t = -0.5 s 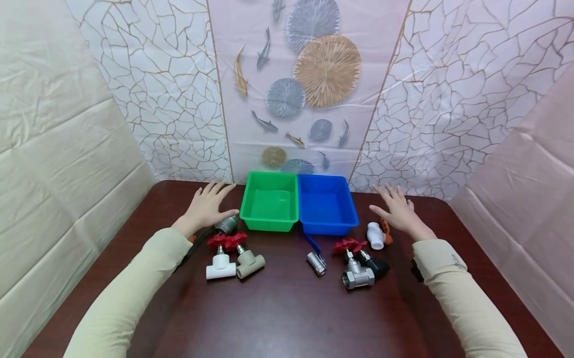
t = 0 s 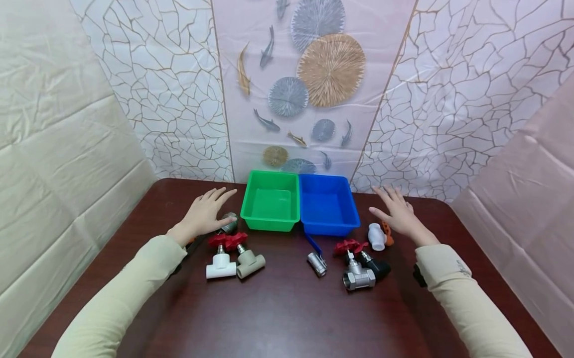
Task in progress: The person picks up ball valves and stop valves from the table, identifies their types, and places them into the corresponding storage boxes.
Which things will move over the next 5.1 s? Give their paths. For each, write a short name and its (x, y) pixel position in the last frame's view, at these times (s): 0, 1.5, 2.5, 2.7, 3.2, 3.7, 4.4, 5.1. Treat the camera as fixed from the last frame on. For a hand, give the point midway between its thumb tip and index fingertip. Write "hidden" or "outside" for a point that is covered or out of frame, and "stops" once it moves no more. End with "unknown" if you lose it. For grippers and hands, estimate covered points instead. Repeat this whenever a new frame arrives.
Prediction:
left hand: (242, 204) (244, 220) (234, 258) (234, 258) (233, 263) (234, 265) (235, 268) (227, 263)
right hand: (375, 198) (345, 207) (312, 217) (307, 213) (302, 210) stops

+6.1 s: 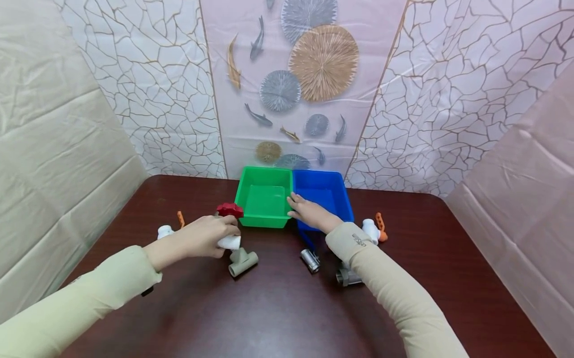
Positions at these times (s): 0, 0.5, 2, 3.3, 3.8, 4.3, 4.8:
white stop valve with red handwheel: (230, 233) (241, 213) (256, 182) (260, 186) (260, 192) stops
left hand: (236, 242) (249, 222) (263, 191) (269, 194) (268, 198) (268, 196) (267, 193)

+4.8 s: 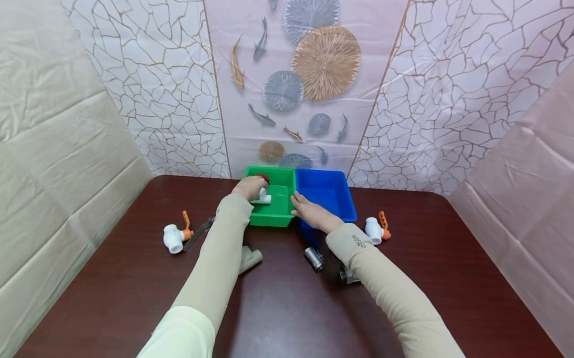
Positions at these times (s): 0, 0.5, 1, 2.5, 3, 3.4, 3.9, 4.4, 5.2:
left hand: (271, 193) (270, 190) (276, 179) (244, 190) (242, 193) (241, 194) (231, 199) stops

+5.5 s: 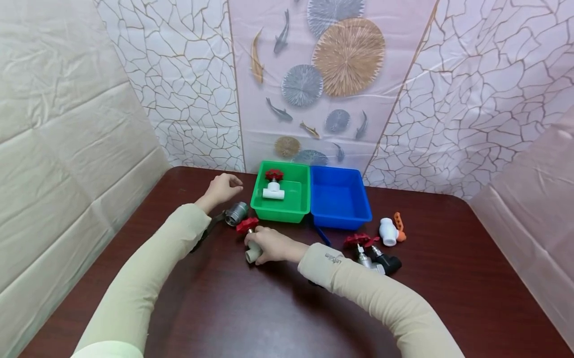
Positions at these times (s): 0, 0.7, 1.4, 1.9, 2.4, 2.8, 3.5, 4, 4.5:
beige stop valve with red handwheel: (254, 246) (276, 237) (298, 237) (306, 222) (311, 206) (309, 191) (298, 171) (292, 170) (291, 176)
left hand: (249, 187) (250, 183) (254, 183) (258, 188) stops
right hand: (258, 254) (279, 246) (299, 246) (306, 231) (311, 216) (309, 200) (298, 179) stops

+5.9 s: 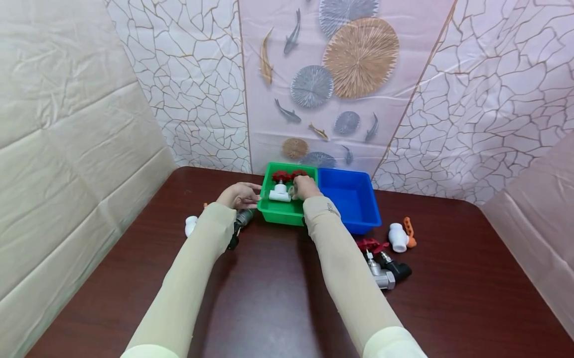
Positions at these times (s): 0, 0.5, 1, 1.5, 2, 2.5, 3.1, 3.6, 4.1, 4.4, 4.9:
left hand: (267, 194) (267, 194) (267, 194) (267, 193) (267, 194) (268, 193) (268, 189) (270, 192) (266, 193) (272, 194) (304, 208)
right hand: (298, 193) (298, 195) (299, 192) (299, 187) (299, 189) (306, 188) (318, 195) (331, 202) (352, 208) (359, 211) (377, 209)

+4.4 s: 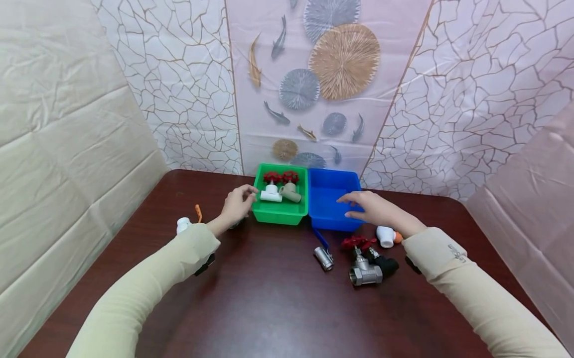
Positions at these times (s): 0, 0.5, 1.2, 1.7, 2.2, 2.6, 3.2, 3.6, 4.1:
left hand: (263, 194) (293, 206) (349, 233) (370, 243) (382, 254) (388, 269) (379, 274) (376, 276) (373, 277)
right hand: (346, 208) (363, 206) (390, 204) (403, 205) (404, 204) (406, 204) (405, 202) (400, 199) (398, 200)

